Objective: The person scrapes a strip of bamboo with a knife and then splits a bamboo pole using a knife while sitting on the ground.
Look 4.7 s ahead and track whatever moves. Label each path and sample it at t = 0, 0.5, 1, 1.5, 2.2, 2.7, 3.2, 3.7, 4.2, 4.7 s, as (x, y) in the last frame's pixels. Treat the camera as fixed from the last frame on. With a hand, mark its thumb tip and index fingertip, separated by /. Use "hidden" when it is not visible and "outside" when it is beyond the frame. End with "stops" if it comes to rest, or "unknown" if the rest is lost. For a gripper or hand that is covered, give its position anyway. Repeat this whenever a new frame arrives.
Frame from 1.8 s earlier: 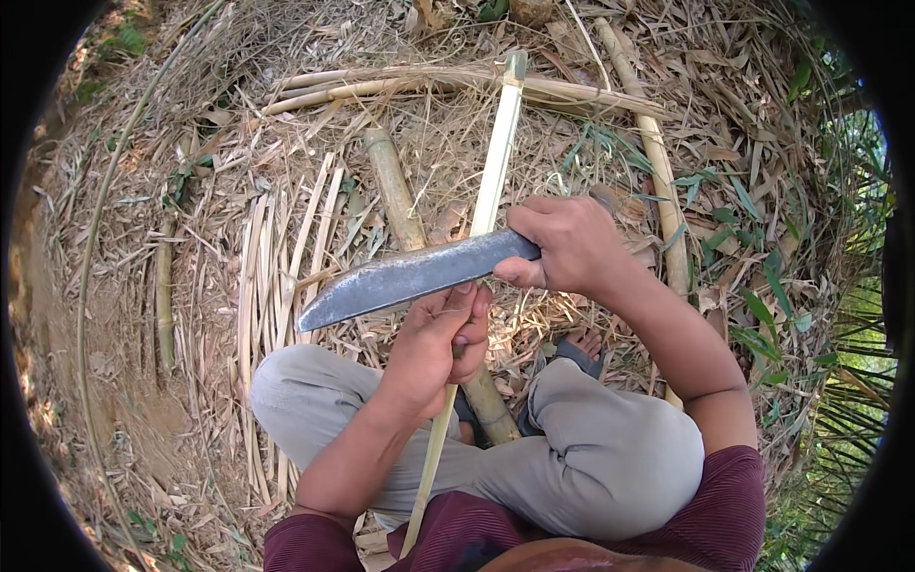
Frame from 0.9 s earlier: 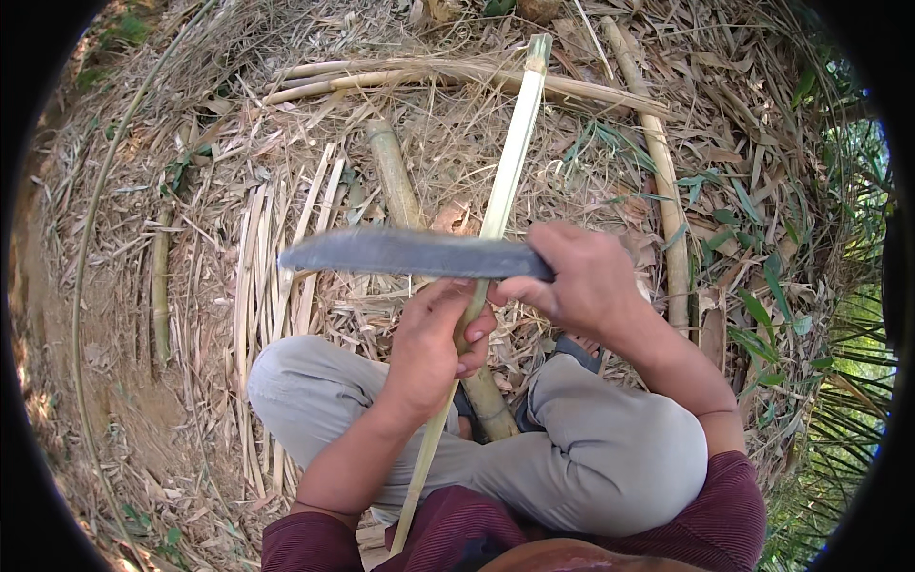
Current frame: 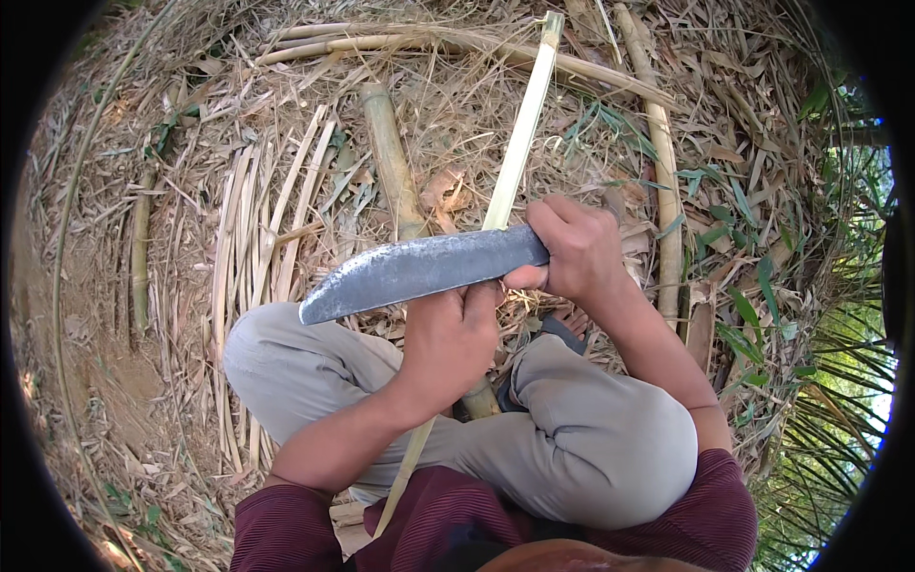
machete knife with wooden handle: (465, 259) (494, 191) (581, 173) (581, 255) (412, 205) (511, 63) (467, 162) (460, 141) outside outside
long pale bamboo strip: (476, 293) (490, 280) (480, 267) (451, 258) (415, 256) (454, 254) (445, 274) (415, 273) (282, 259) (277, 332)
left hand: (489, 264)/(496, 286) (493, 266)/(505, 302) (474, 253)/(504, 273) (462, 210)/(474, 236) (419, 203)/(429, 243) (452, 217)/(473, 261) (461, 227)/(478, 260) (441, 206)/(456, 239) (273, 125)/(274, 126) (265, 460)/(308, 426)
right hand: (490, 288)/(547, 236) (533, 217)/(570, 211) (576, 181)/(566, 216) (584, 276)/(579, 269) (507, 196)/(519, 169) (553, 125)/(570, 121) (536, 171)/(550, 164) (520, 173)/(533, 156) (310, 34)/(333, 49) outside

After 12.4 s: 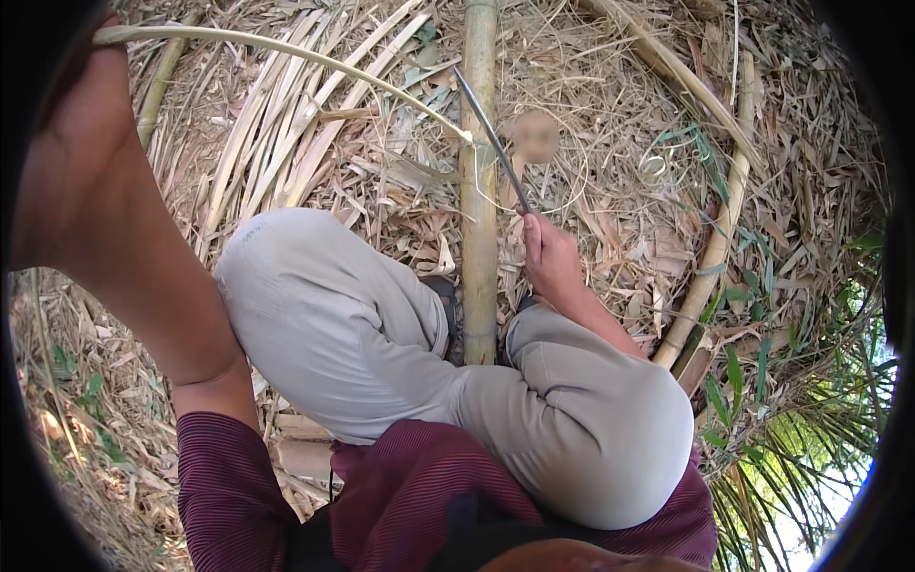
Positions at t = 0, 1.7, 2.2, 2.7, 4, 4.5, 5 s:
machete knife with wooden handle: (508, 169) (521, 176) (520, 174) (517, 147) (493, 147) (515, 167) (517, 164)
right hand: (530, 222)/(529, 226) (533, 215)/(535, 235) (535, 210)/(527, 225) (524, 187)/(516, 202) (520, 200)/(516, 210) (528, 200)/(524, 217) (530, 186)/(517, 211)

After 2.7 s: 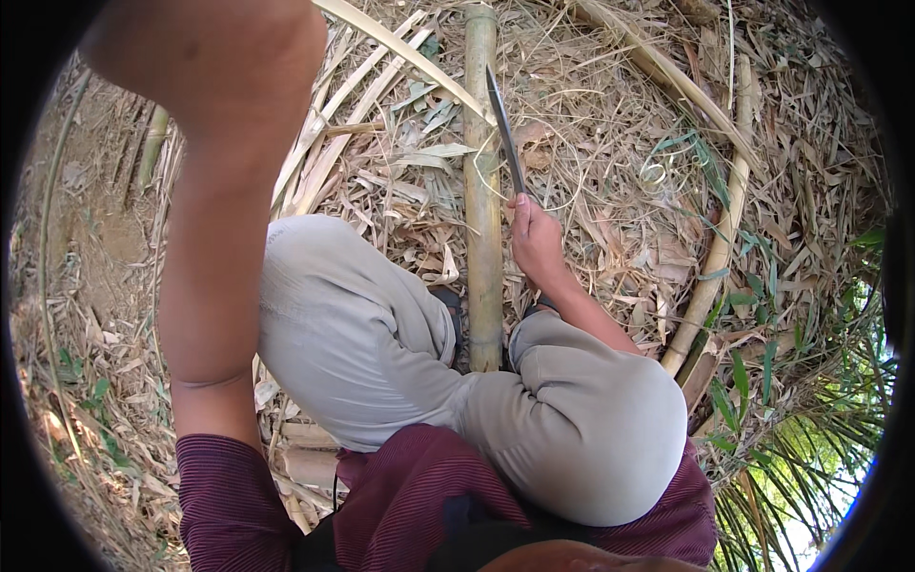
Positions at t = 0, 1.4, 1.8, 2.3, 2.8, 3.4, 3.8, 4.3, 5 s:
machete knife with wooden handle: (513, 160) (488, 160) (512, 179) (513, 176) (508, 171) (525, 194) (523, 195) (524, 197) (525, 204)
long pale bamboo strip: hidden (281, 64) (273, 59) (274, 49) (248, 13) outside outside stops
right hand: (521, 199)/(514, 214) (516, 211)/(514, 221) (525, 211)/(523, 228) (527, 197)/(515, 223) (522, 202)/(525, 216) (526, 216)/(530, 234) (525, 218)/(530, 238) (524, 222)/(533, 241) (526, 226)/(538, 242)

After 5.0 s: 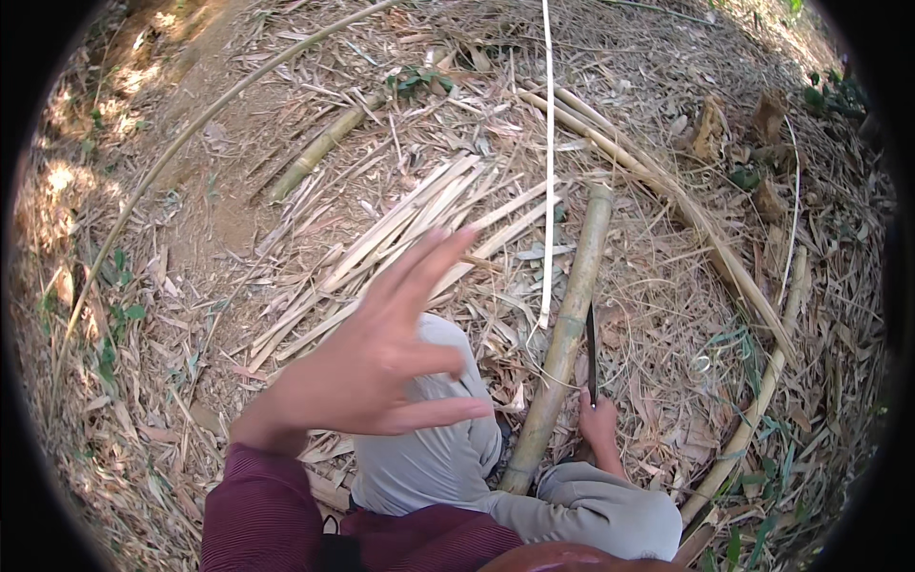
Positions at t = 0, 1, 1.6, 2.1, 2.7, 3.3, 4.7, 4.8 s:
machete knife with wooden handle: (592, 372) (590, 378) (587, 381) (608, 369) (619, 376) (631, 368) (550, 358) (561, 351)
long pale bamboo strip: (550, 136) (550, 136) (612, 212) (700, 195) (569, 104) (624, 300) (487, 362) (490, 359)
left hand: (471, 416)/(439, 379) (527, 225)/(525, 207) (553, 218)/(558, 214) (683, 208)/(678, 203) (713, 194)/(701, 184) (583, 243)/(563, 251) (482, 380)/(466, 405) (482, 379)/(466, 403)
right hand: (587, 390)/(591, 406) (580, 398)/(583, 411) (579, 405)/(579, 412) (595, 400)/(596, 407) (605, 397)/(604, 412) (614, 396)/(612, 398) (575, 384)/(582, 380) (577, 387)/(584, 381)

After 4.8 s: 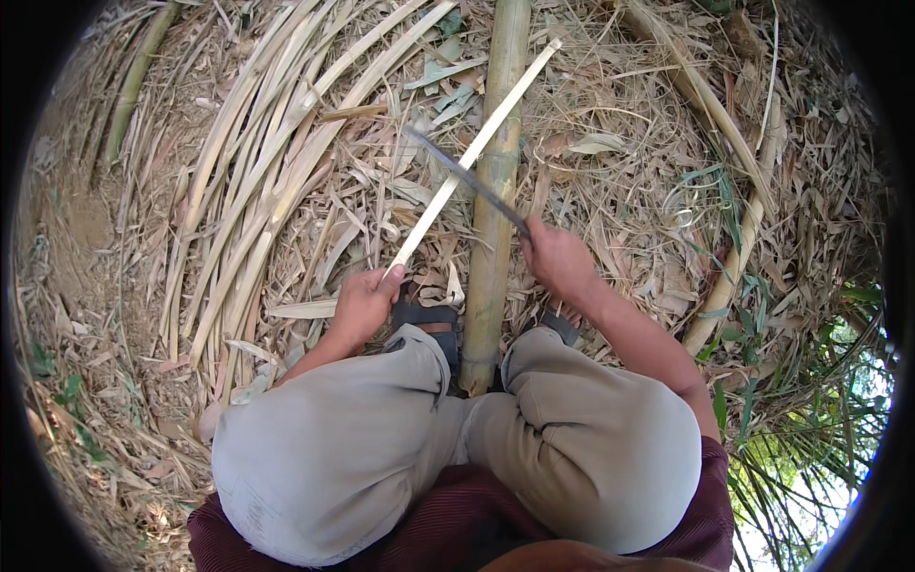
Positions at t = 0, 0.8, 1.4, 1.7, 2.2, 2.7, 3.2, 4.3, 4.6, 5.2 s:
machete knife with wooden handle: (493, 200) (493, 225) (502, 219) (501, 221) (461, 250) (538, 152) (498, 204) (505, 199) (629, 187) (506, 225)
long pale bamboo strip: (395, 269) (393, 284) (392, 289) (391, 289) (386, 286) (387, 282) (385, 291) (392, 279) (406, 247) (416, 246)
left hand: (399, 268)/(390, 304) (394, 278)/(384, 316) (387, 284)/(377, 320) (386, 289)/(375, 325) (384, 289)/(377, 325) (385, 289)/(377, 327) (384, 291)/(374, 327) (397, 235)/(380, 241) (433, 230)/(423, 241) (418, 243)/(412, 273)
right hand: (525, 245)/(532, 234) (543, 232)/(554, 223) (556, 225)/(564, 219) (563, 221)/(572, 214) (525, 255)/(531, 246) (558, 195)/(567, 191) (559, 198)/(568, 192) (531, 241)/(539, 245) (608, 202)/(595, 218) (522, 268)/(537, 270)

